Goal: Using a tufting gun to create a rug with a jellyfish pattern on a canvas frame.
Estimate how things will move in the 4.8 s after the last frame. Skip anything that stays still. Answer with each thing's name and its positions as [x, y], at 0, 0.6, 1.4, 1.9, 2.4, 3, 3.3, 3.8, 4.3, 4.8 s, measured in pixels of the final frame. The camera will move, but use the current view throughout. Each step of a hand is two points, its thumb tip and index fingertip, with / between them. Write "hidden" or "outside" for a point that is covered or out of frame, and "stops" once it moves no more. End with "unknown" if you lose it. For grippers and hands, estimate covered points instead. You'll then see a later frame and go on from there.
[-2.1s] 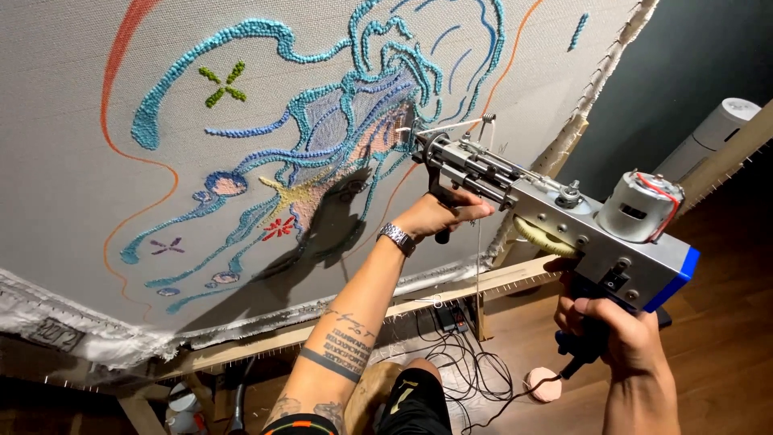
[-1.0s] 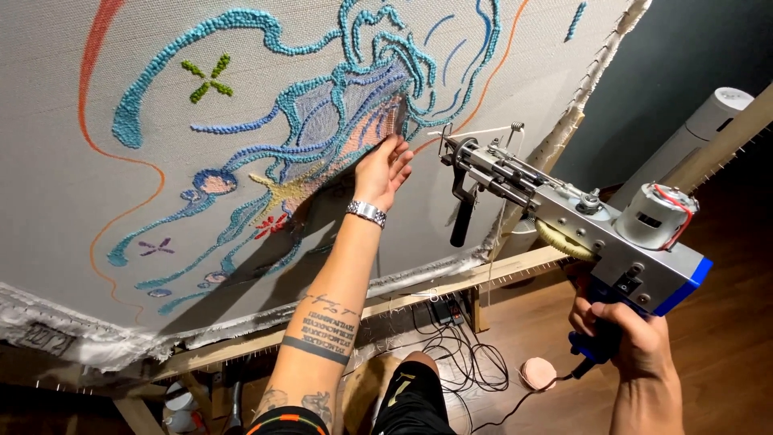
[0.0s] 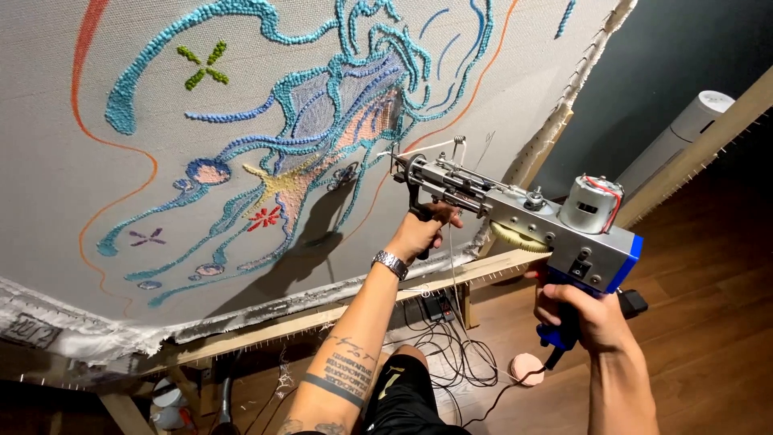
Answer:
silver and blue tufting gun: [537, 224] [540, 225] [555, 223] [571, 228] [559, 232] [529, 240] [534, 246] [537, 235] [529, 228] [520, 222]
pale pink yarn strand: [453, 260] [457, 259] [467, 259] [473, 276] [463, 296] [427, 293] [422, 292] [441, 277] [439, 270] [438, 265]
left hand: [453, 211]/[459, 218] [458, 205]/[462, 216] [466, 209]/[469, 216] [474, 225]/[478, 233] [459, 244]/[463, 256] [428, 245]/[438, 254] [435, 243]/[434, 259] [448, 210]/[460, 211] [450, 200]/[452, 206] [447, 198]/[452, 207]
right hand: [545, 287]/[537, 276] [553, 290]/[543, 276] [569, 288]/[565, 275] [595, 296]/[582, 278] [586, 289]/[557, 286] [560, 306]/[525, 289] [561, 318]/[526, 297] [535, 313]/[525, 307] [530, 303]/[525, 291] [514, 295]/[504, 270]

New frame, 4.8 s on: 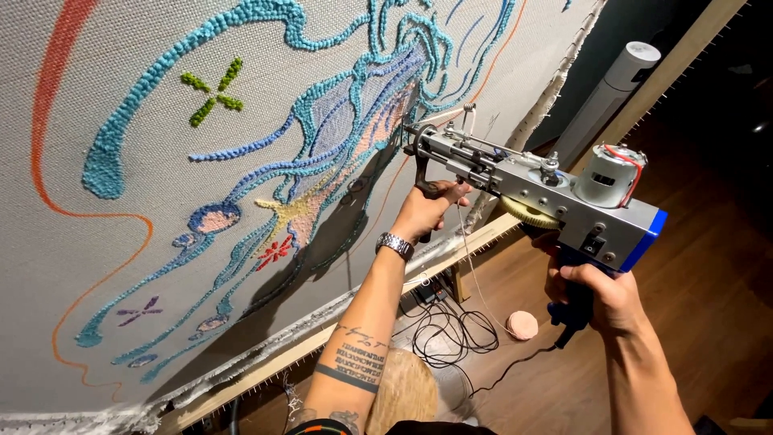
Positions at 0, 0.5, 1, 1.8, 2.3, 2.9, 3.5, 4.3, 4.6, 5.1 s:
silver and blue tufting gun: [550, 197] [474, 204] [468, 209] [470, 210] [474, 206] [478, 203] [528, 204] [588, 210] [522, 223] [329, 261]
pale pink yarn strand: [467, 254] [432, 123] [430, 132] [436, 125] [441, 118] [434, 111] [476, 230] [500, 252] [468, 272] [419, 319]
left hand: [466, 185]/[467, 192] [419, 173]/[415, 178] [403, 169]/[382, 192] [404, 164]/[362, 175] [408, 156]/[377, 180] [405, 158]/[389, 169] [460, 180]/[463, 172] [495, 187]/[500, 192] [429, 222]/[438, 223] [293, 283]/[293, 282]
right hand: [565, 270]/[543, 247] [476, 273]/[506, 250] [470, 279]/[471, 279] [475, 279]/[475, 276] [481, 279]/[480, 264] [486, 279]/[480, 270] [543, 283]/[533, 259] [607, 296]/[581, 263] [606, 288]/[545, 273] [399, 141]/[408, 148]

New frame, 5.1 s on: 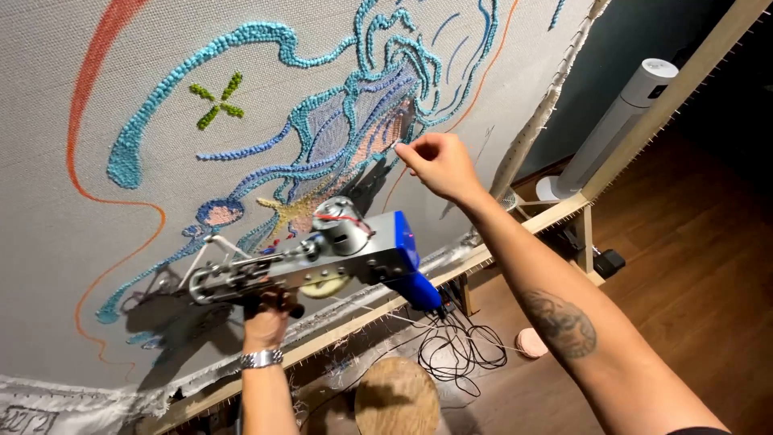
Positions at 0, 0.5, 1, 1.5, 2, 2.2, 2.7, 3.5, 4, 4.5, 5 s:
silver and blue tufting gun: [332, 266] [315, 293] [407, 264] [391, 272] [405, 277] [401, 271] [466, 255] [522, 258] [535, 251] [542, 250] [548, 246]
pale pink yarn strand: [417, 326] [402, 338] [424, 318] [568, 270] [598, 226] [527, 249] [387, 314] [424, 310] [423, 304] stops
small pink yarn scrap: [397, 145] [442, 139] hidden hidden hidden hidden hidden hidden hidden hidden hidden
left hand: [297, 286]/[296, 284] [261, 312]/[256, 317] [354, 265]/[353, 262] [347, 271]/[341, 276] [359, 270]/[360, 273] [360, 267]/[361, 272] [392, 265]/[395, 273] [433, 264]/[447, 265] [444, 258]/[455, 271] [448, 256]/[460, 269] [449, 257]/[464, 263]
right hand: [398, 150]/[406, 158] [436, 147]/[430, 153] [422, 321]/[435, 314] [619, 242]/[618, 237] [617, 140]/[620, 137] [534, 229]/[533, 216] [502, 303]/[500, 296] [554, 318]/[529, 306] [568, 314]/[541, 303] [573, 313]/[550, 306] [580, 308]/[547, 295]

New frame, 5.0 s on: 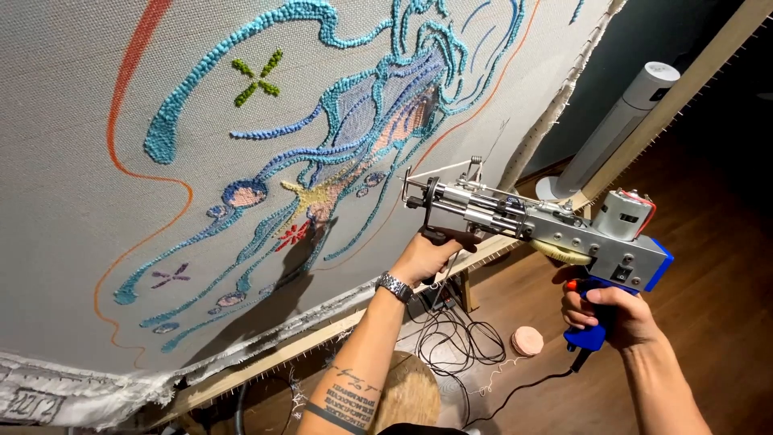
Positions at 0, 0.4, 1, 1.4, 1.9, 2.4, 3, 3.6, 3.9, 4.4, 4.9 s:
silver and blue tufting gun: [562, 233] [572, 232] [574, 232] [576, 215] [568, 208] [566, 210] [563, 208] [566, 210] [564, 207] [562, 202] [509, 203]
pale pink yarn strand: [440, 290] [443, 288] [445, 282] [448, 263] [452, 255] [452, 254] [451, 255] [450, 256] [452, 254] [452, 249] [437, 239]
left hand: [462, 242]/[476, 249] [473, 239]/[479, 249] [467, 243]/[479, 250] [475, 223]/[479, 230] [482, 209]/[484, 214] [479, 212]/[482, 214] [483, 210]/[480, 213] [479, 214]/[480, 214] [479, 211]/[482, 212] [484, 204]/[480, 208] [441, 186]/[431, 189]
right hand: [592, 296]/[557, 283] [601, 298]/[574, 283] [605, 299]/[570, 280] [598, 288]/[579, 276] [580, 278]/[550, 256] [581, 279]/[552, 256] [578, 276]/[548, 253] [581, 279]/[558, 263] [580, 277]/[549, 252] [578, 274]/[552, 254] [513, 267]/[524, 267]

